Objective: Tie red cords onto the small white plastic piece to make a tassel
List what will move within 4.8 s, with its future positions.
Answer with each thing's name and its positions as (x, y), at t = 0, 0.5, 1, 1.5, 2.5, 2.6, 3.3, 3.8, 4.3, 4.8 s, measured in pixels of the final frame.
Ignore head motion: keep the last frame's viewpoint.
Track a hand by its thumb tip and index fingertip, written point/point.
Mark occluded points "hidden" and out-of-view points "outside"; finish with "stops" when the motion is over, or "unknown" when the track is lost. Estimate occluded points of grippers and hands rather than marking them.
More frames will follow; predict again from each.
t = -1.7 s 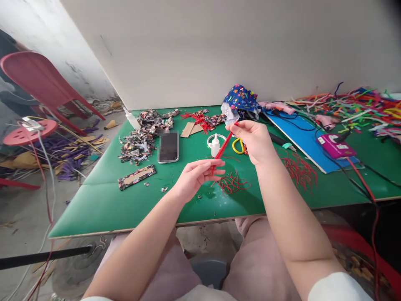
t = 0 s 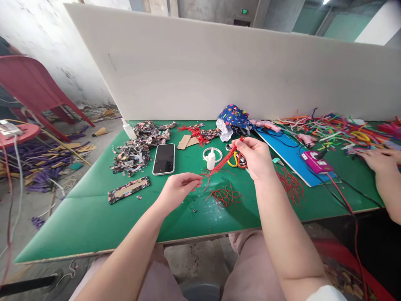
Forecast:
bundle of red cords: (226, 158) (231, 158) (238, 156) (233, 160) (207, 174) (208, 173) (213, 174) (206, 178) (217, 170) (221, 168)
single red cord: hidden (197, 175) (192, 185) (172, 190) (156, 196) stops
left hand: (201, 181)/(203, 180) (187, 177)/(187, 179) (175, 182)/(176, 184) (152, 189)/(152, 193) (206, 174)/(208, 174) (207, 176)/(209, 179) (209, 180)/(211, 169) (211, 178)/(210, 179) (216, 186)/(214, 186) (218, 195)/(218, 183)
right hand: (234, 140)/(234, 141) (236, 140)/(236, 140) (241, 140)/(239, 141) (235, 144)/(234, 144) (202, 166)/(204, 166) (204, 164)/(206, 165) (208, 163)/(211, 165) (205, 164)/(208, 166) (220, 151)/(220, 155) (226, 148)/(224, 151)

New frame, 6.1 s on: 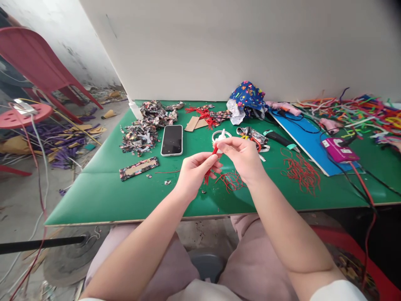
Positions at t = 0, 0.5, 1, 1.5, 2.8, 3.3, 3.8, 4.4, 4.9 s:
bundle of red cords: (212, 161) (213, 160) (216, 153) (211, 158) (230, 150) (235, 145) (238, 141) (240, 140) (248, 137)
left hand: (218, 156)/(220, 157) (219, 157)/(221, 158) (218, 156)/(220, 160) (215, 155)/(218, 160) (225, 175)/(228, 167) (223, 173)/(222, 166) (213, 165)/(212, 163) (193, 148)/(191, 147) (190, 149)/(189, 148)
right hand: (218, 144)/(215, 145) (215, 146)/(213, 149) (228, 134)/(215, 140) (212, 149)/(207, 158) (234, 131)/(229, 135) (242, 128)/(236, 131) (244, 128)/(239, 129) (245, 128)/(240, 128) (256, 123)/(251, 123)

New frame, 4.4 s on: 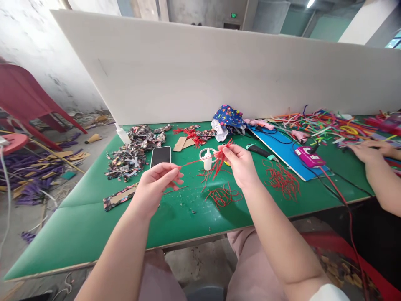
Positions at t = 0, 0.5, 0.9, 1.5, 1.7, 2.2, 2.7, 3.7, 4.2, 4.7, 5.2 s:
bundle of red cords: (221, 158) (228, 155) (207, 175) (203, 177) (208, 171) (207, 175) (215, 164) (206, 172) (207, 172) (206, 172) (216, 165)
left hand: (179, 170)/(178, 169) (176, 171)/(176, 170) (192, 168)/(199, 169) (192, 158)/(195, 142) (206, 167)/(206, 149) (211, 171)/(209, 154) (211, 178)/(214, 174) (206, 166)/(215, 161) (203, 163)/(213, 165) (206, 167)/(208, 167) (211, 173)/(210, 174)
right hand: (224, 148)/(220, 147) (232, 143)/(229, 143) (208, 165)/(203, 164) (203, 166)/(199, 166) (207, 162)/(202, 160) (207, 159)/(203, 158) (221, 150)/(216, 150) (207, 160)/(203, 158) (209, 160)/(204, 157) (207, 163)/(202, 159) (217, 155)/(213, 153)

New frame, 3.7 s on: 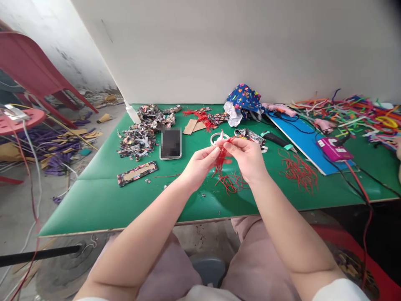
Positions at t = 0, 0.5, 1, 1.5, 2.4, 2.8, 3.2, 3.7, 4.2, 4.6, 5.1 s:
bundle of red cords: (221, 156) (222, 156) (221, 156) (232, 150) (238, 154) (236, 145) (220, 158) (219, 164) (209, 187) stops
single red cord: hidden hidden hidden hidden hidden (209, 159) (184, 167) (181, 167) (176, 168) (177, 171) (177, 172)
left hand: (222, 149)/(230, 145) (219, 145)/(228, 149) (221, 151)/(222, 150) (225, 158)/(224, 159) (229, 169)/(229, 165) (209, 163)/(211, 157) (167, 165)/(172, 161) (159, 172)/(161, 175) (155, 172)/(154, 175) (151, 174)/(150, 177) (150, 175)/(155, 176)
right hand: (224, 142)/(219, 141) (225, 142)/(220, 140) (223, 146)/(218, 141) (235, 137)/(230, 136) (241, 142)/(238, 138) (237, 138)/(233, 134) (221, 150)/(219, 145) (217, 157)/(213, 156) (200, 181)/(197, 184) (204, 175)/(202, 179) (204, 179)/(202, 183)

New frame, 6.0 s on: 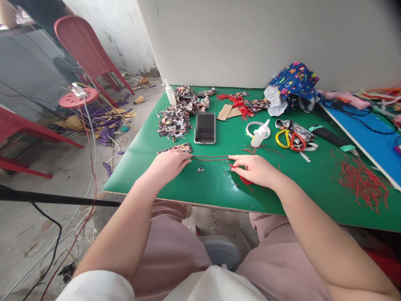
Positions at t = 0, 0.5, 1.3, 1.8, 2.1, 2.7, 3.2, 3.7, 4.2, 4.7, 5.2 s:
bundle of red cords: (242, 176) (243, 177) (243, 176) (233, 171) (233, 169) (233, 169) (235, 171) (260, 154) (268, 150) (259, 151) (261, 150)
single red cord: (211, 156) (211, 156) (211, 156) (210, 156) (209, 156) (208, 157) (212, 157) (225, 149) (240, 139) (255, 139) hidden
left hand: (189, 160)/(192, 158) (188, 161)/(191, 159) (195, 172)/(191, 156) (198, 175)/(189, 155) (196, 175)/(187, 157) (195, 178)/(185, 158) (193, 159)/(194, 160) (221, 160)/(219, 163) (238, 141)/(235, 145) (252, 143)/(253, 144) (255, 139)/(253, 142)
right hand: (234, 169)/(231, 172) (237, 169)/(234, 174) (238, 169)/(237, 173) (233, 171)/(230, 170) (234, 169)/(230, 158) (234, 169)/(231, 157) (237, 171)/(231, 163) (264, 144)/(261, 147) (267, 139)/(258, 140) (257, 139)/(252, 139) (263, 136)/(256, 135)

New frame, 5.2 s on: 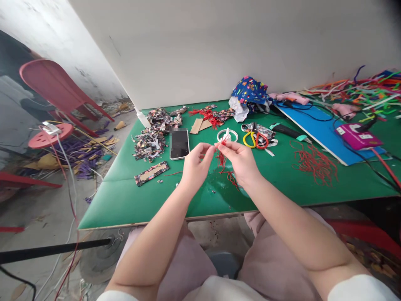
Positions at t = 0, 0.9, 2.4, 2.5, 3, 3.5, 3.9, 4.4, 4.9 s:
bundle of red cords: (222, 156) (234, 151) (236, 150) (236, 149) (238, 148) (240, 146) (237, 149) (242, 147) (240, 154)
left hand: (214, 148)/(216, 150) (233, 171)/(233, 162) (232, 160)/(232, 164) (233, 162)/(232, 165) (234, 163)/(234, 167) (236, 165)/(241, 165) (236, 164)/(237, 167) (219, 153)/(222, 152) (239, 162)/(227, 142)
right hand: (219, 145)/(215, 144) (235, 133)/(232, 138) (237, 131)/(233, 136) (237, 131)/(234, 135) (241, 128)/(238, 133) (243, 128)/(240, 132) (240, 129)/(236, 134) (246, 126)/(244, 130) (243, 129)/(241, 132)

